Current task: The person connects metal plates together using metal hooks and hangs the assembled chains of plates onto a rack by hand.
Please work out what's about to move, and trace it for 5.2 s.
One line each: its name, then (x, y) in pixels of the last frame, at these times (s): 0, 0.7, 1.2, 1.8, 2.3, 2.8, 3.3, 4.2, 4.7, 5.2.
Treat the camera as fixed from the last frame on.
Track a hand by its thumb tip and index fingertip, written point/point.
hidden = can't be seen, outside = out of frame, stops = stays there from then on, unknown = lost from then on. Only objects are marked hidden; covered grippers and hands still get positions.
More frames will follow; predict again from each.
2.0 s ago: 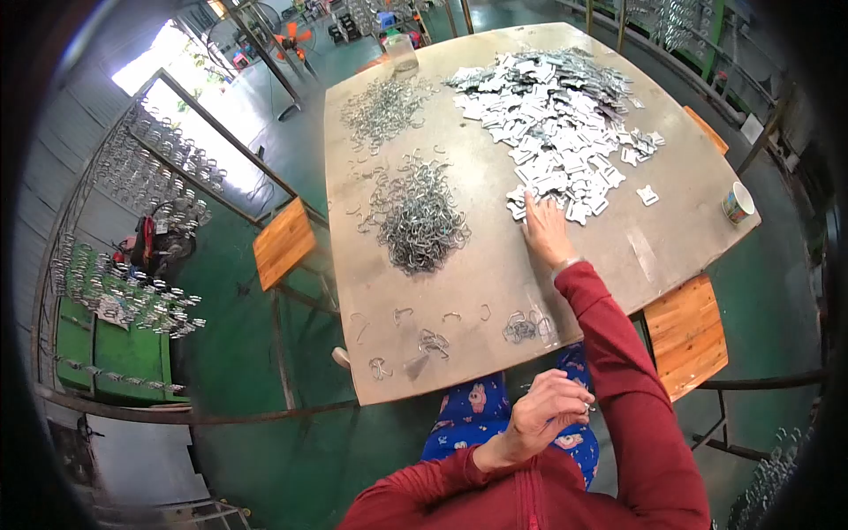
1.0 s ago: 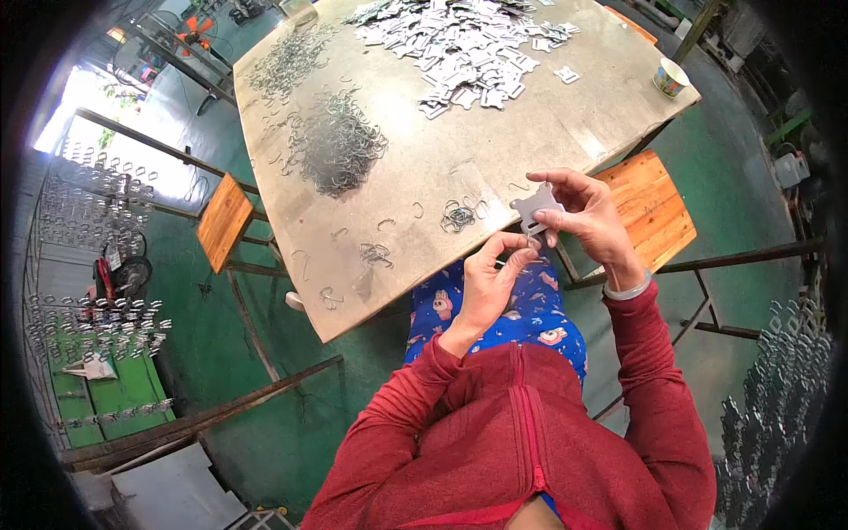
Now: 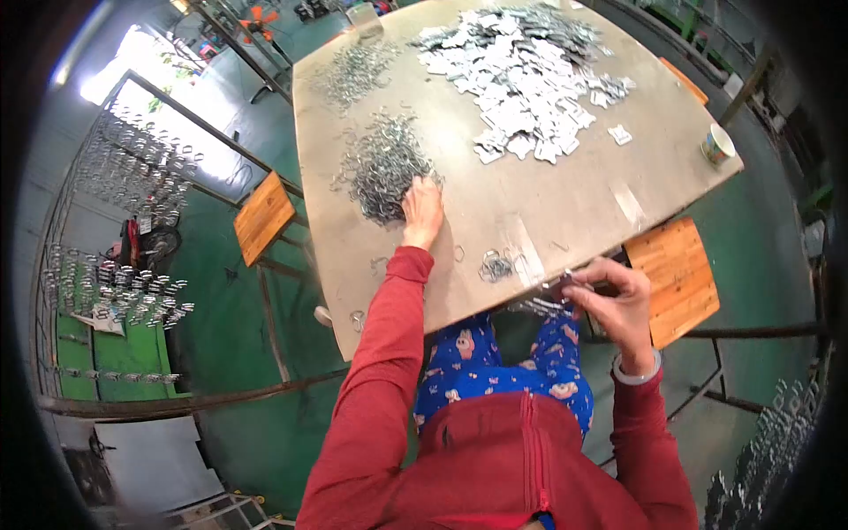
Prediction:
chain of metal plates and hooks: (541, 306) (546, 325) (564, 304) (584, 309) (560, 307) (557, 306) (532, 297) (527, 320) (543, 327) (572, 317)
flat metal plate: (560, 286) (565, 299) (567, 294) (584, 306) hidden hidden hidden hidden hidden hidden
flat metal plate: hidden hidden hidden (538, 142) (551, 233) (564, 253) (559, 257) (560, 284) (562, 298) (586, 297)
left hand: (437, 190)/(429, 189) (556, 291)/(561, 284) (557, 297)/(559, 289) (572, 305)/(571, 303) (552, 297)/(555, 289) (556, 301)/(556, 289) (434, 187)/(433, 184) (447, 200)/(448, 202) (547, 283)/(558, 279) (579, 282)/(579, 275)
right hand: (570, 290)/(572, 281) (573, 301)/(574, 294) (575, 305)/(574, 296) (549, 149)/(538, 142) (558, 237)/(558, 224) (569, 261)/(574, 249) (565, 267)/(575, 260) (569, 287)/(575, 285) (568, 306)/(575, 301) (585, 296)/(592, 288)

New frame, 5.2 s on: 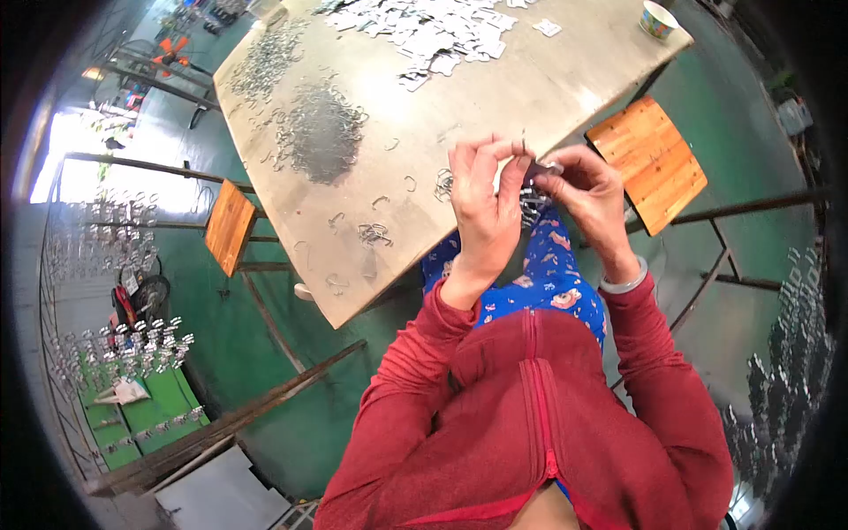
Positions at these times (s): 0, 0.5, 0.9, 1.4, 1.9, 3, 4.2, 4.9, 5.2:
chain of metal plates and hooks: (531, 203) (714, 235) hidden hidden hidden hidden hidden hidden hidden
flat metal plate: (539, 176) (756, 209) hidden hidden hidden hidden hidden hidden hidden
flat metal plate: hidden hidden hidden hidden hidden hidden (455, 78) (483, 189) (484, 184)
left hand: (524, 160)/(519, 151) (742, 185)/(770, 164) (599, 198)/(602, 194) (548, 186)/(557, 176) (546, 181)/(555, 172) (412, 168)/(411, 165) (424, 166)/(431, 162) (456, 178)/(462, 171) (452, 175)/(458, 169)
right hand: (541, 177)/(546, 167) (767, 208)/(786, 198) unknown

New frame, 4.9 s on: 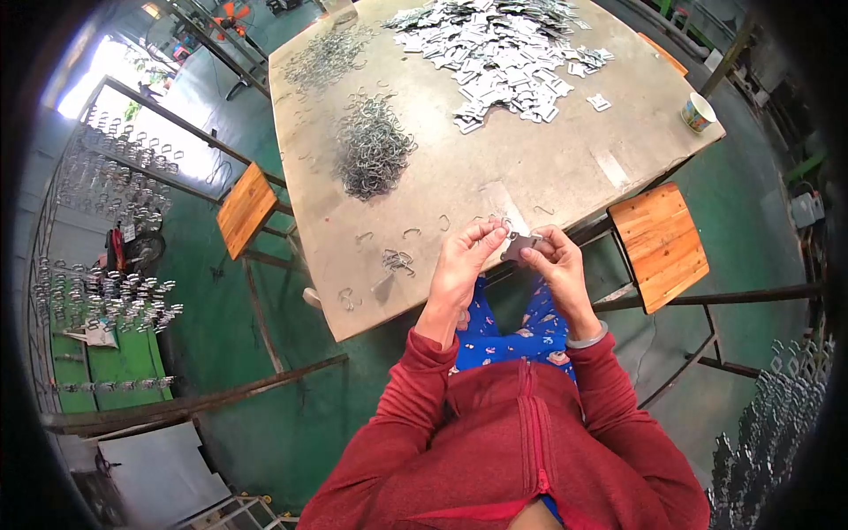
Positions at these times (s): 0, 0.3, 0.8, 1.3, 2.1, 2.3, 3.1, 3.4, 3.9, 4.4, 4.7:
flat metal plate: (519, 248) (522, 243) (521, 234) (532, 243) (519, 260) (523, 251) (554, 256) (556, 262) (553, 262) (553, 272) (543, 283)
flat metal plate: hidden hidden hidden (541, 123) (516, 218) (531, 215) (582, 230) (578, 237) (570, 246) (562, 256) (552, 269)
tangled clump of metal hooks: (372, 156) (372, 156) (372, 156) (372, 156) (372, 156) (372, 156) (393, 141) (363, 128) (362, 139) stops
small metal hook: hidden hidden hidden hidden hidden hidden hidden hidden hidden (466, 196) (550, 244)
left hand: (500, 232)/(505, 227) (498, 230)/(503, 224) (505, 233)/(509, 231) (515, 245)/(516, 240) (516, 258)/(508, 244) (457, 204)/(414, 165) (402, 147)/(382, 133) (365, 125)/(343, 114) (412, 191)/(409, 188) (463, 205)/(466, 205) (544, 252)/(548, 247)
right hand: (524, 252)/(527, 240) (522, 250)/(528, 237) (575, 172)/(565, 171) (541, 118)/(548, 119) (532, 212)/(539, 211) (550, 209)/(556, 209) (597, 224)/(601, 225) (596, 234)/(601, 236) (587, 245)/(595, 240) (578, 258)/(583, 256) (567, 269)/(573, 267)

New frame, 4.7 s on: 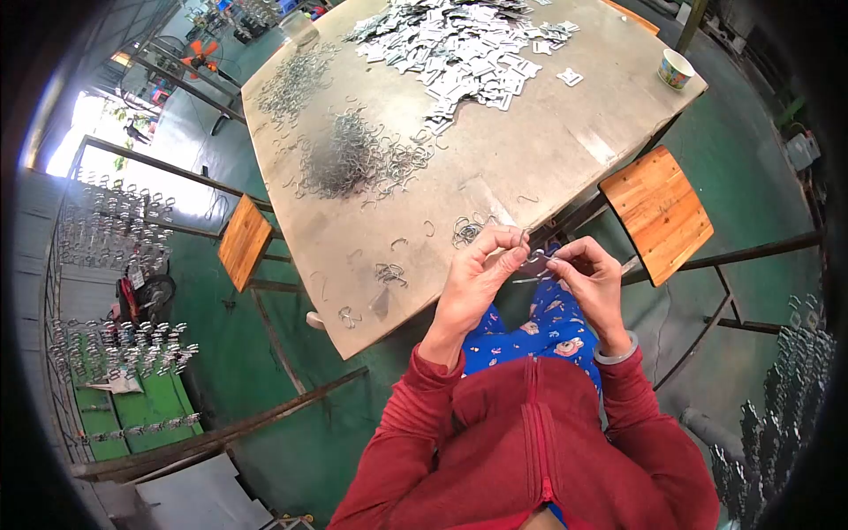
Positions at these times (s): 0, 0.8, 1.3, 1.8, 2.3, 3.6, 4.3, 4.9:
flat metal plate: (537, 264) (547, 262) (542, 257) (529, 279) (522, 277) (501, 270) (524, 263) (521, 274)
flat metal plate: hidden hidden hidden (521, 133) (521, 200) (519, 243) (527, 242) (527, 253)
small metal hook: (526, 240) (543, 252) hidden hidden hidden hidden hidden hidden
small metal hook: hidden hidden hidden hidden hidden hidden (441, 179) (516, 229)
left hand: (521, 249)/(525, 243) (537, 260)/(536, 259) (534, 261)/(532, 256) (523, 280)/(521, 272) (510, 269)/(507, 263) (427, 194)/(425, 191) (437, 184)/(445, 182) (512, 242)/(517, 237)
right hand: (552, 261)/(559, 258) (565, 184)/(561, 182) (503, 102)/(494, 79) (527, 137)/(521, 116) (529, 214)/(520, 161) (536, 246)/(528, 227) (543, 244)/(540, 229) (545, 261)/(541, 248)

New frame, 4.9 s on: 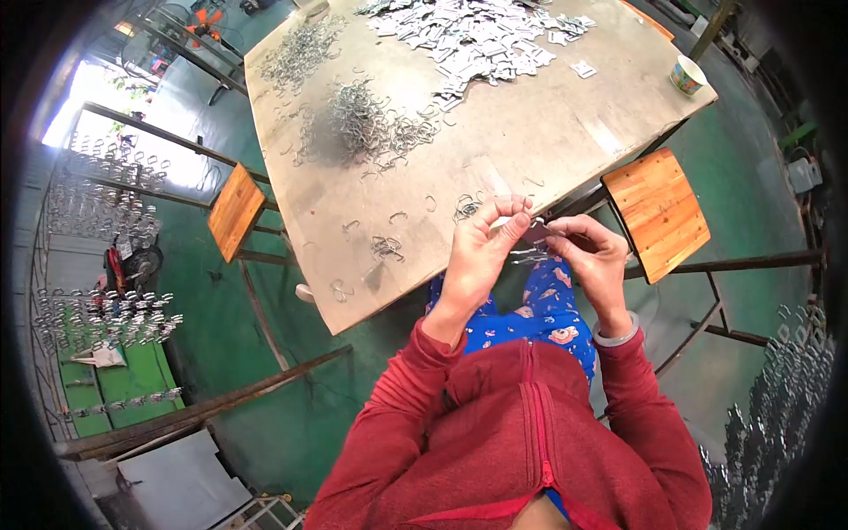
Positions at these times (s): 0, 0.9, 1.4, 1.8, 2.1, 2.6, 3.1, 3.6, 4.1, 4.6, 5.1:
flat metal plate: (537, 232) (538, 229) (539, 227) (551, 257) (559, 279) (540, 259) (533, 254) (526, 249) (517, 243) (525, 256) (528, 265)
flat metal plate: hidden hidden hidden hidden (533, 125) (546, 202) (545, 206) (536, 220) (530, 220) (535, 230) (538, 243)
handful of metal plates: hidden (498, 46) (508, 103) (515, 123) (516, 114) stops
small metal hook: (529, 205) hidden hidden hidden hidden (537, 236) (535, 241) hidden hidden hidden hidden
small metal hook: hidden hidden hidden hidden hidden hidden hidden hidden hidden (475, 188) (536, 224)
left hand: (524, 218)/(528, 214) (549, 235)/(548, 229) (532, 238)/(529, 228) (549, 273)/(546, 265) (550, 277)/(548, 268) (531, 250)/(533, 243) (531, 252)/(532, 248) (532, 258)/(529, 250) (359, 174)/(354, 176) (479, 194)/(482, 186) (531, 227)/(534, 225)
right hand: (554, 242)/(551, 228) (485, 50)/(487, 31) (512, 102)/(511, 82) (538, 128)/(531, 103) (534, 114)/(528, 109) (555, 210)/(551, 178) (553, 213)/(551, 176) (550, 224)/(546, 188) (548, 220)/(548, 209) (550, 233)/(548, 222) (551, 248)/(550, 236)

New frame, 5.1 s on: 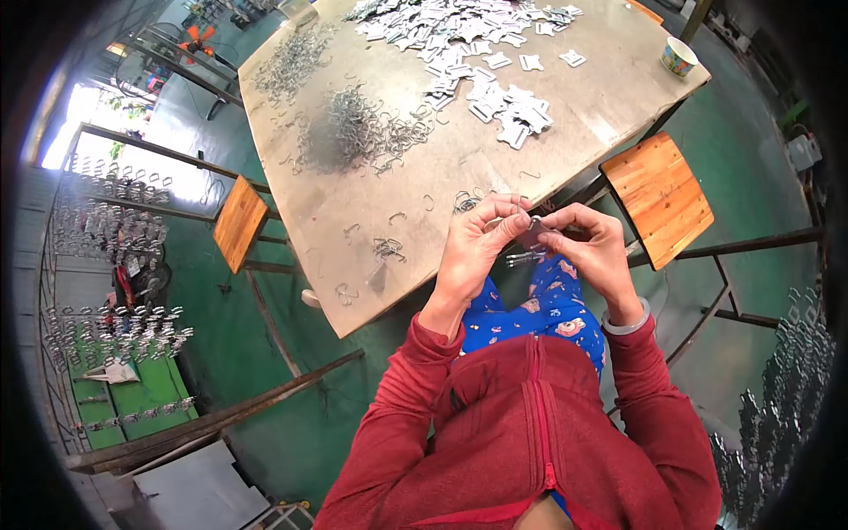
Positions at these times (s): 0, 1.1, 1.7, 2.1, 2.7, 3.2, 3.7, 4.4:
flat metal plate: (533, 233) (535, 251) hidden hidden (490, 239) (499, 242) (506, 256) (516, 246)
flat metal plate: hidden (503, 128) (506, 196) (514, 201) (498, 219) (509, 210) (515, 225) (520, 225)
small metal hook: (529, 215) (532, 242) (518, 232) (525, 232) hidden hidden hidden hidden
left hand: (524, 218)/(527, 216) (533, 254)/(521, 247) (517, 248)/(515, 240) (521, 246)/(520, 240) (442, 206)/(434, 189) (379, 157)/(378, 152) (490, 210)/(495, 201) (495, 210)/(497, 207)
right hand: (546, 238)/(544, 226) (503, 133)/(521, 125) (520, 191)/(516, 187) (527, 207)/(532, 201) (518, 226)/(524, 222) (528, 217)/(535, 214) (530, 232)/(536, 227) (536, 234)/(541, 225)

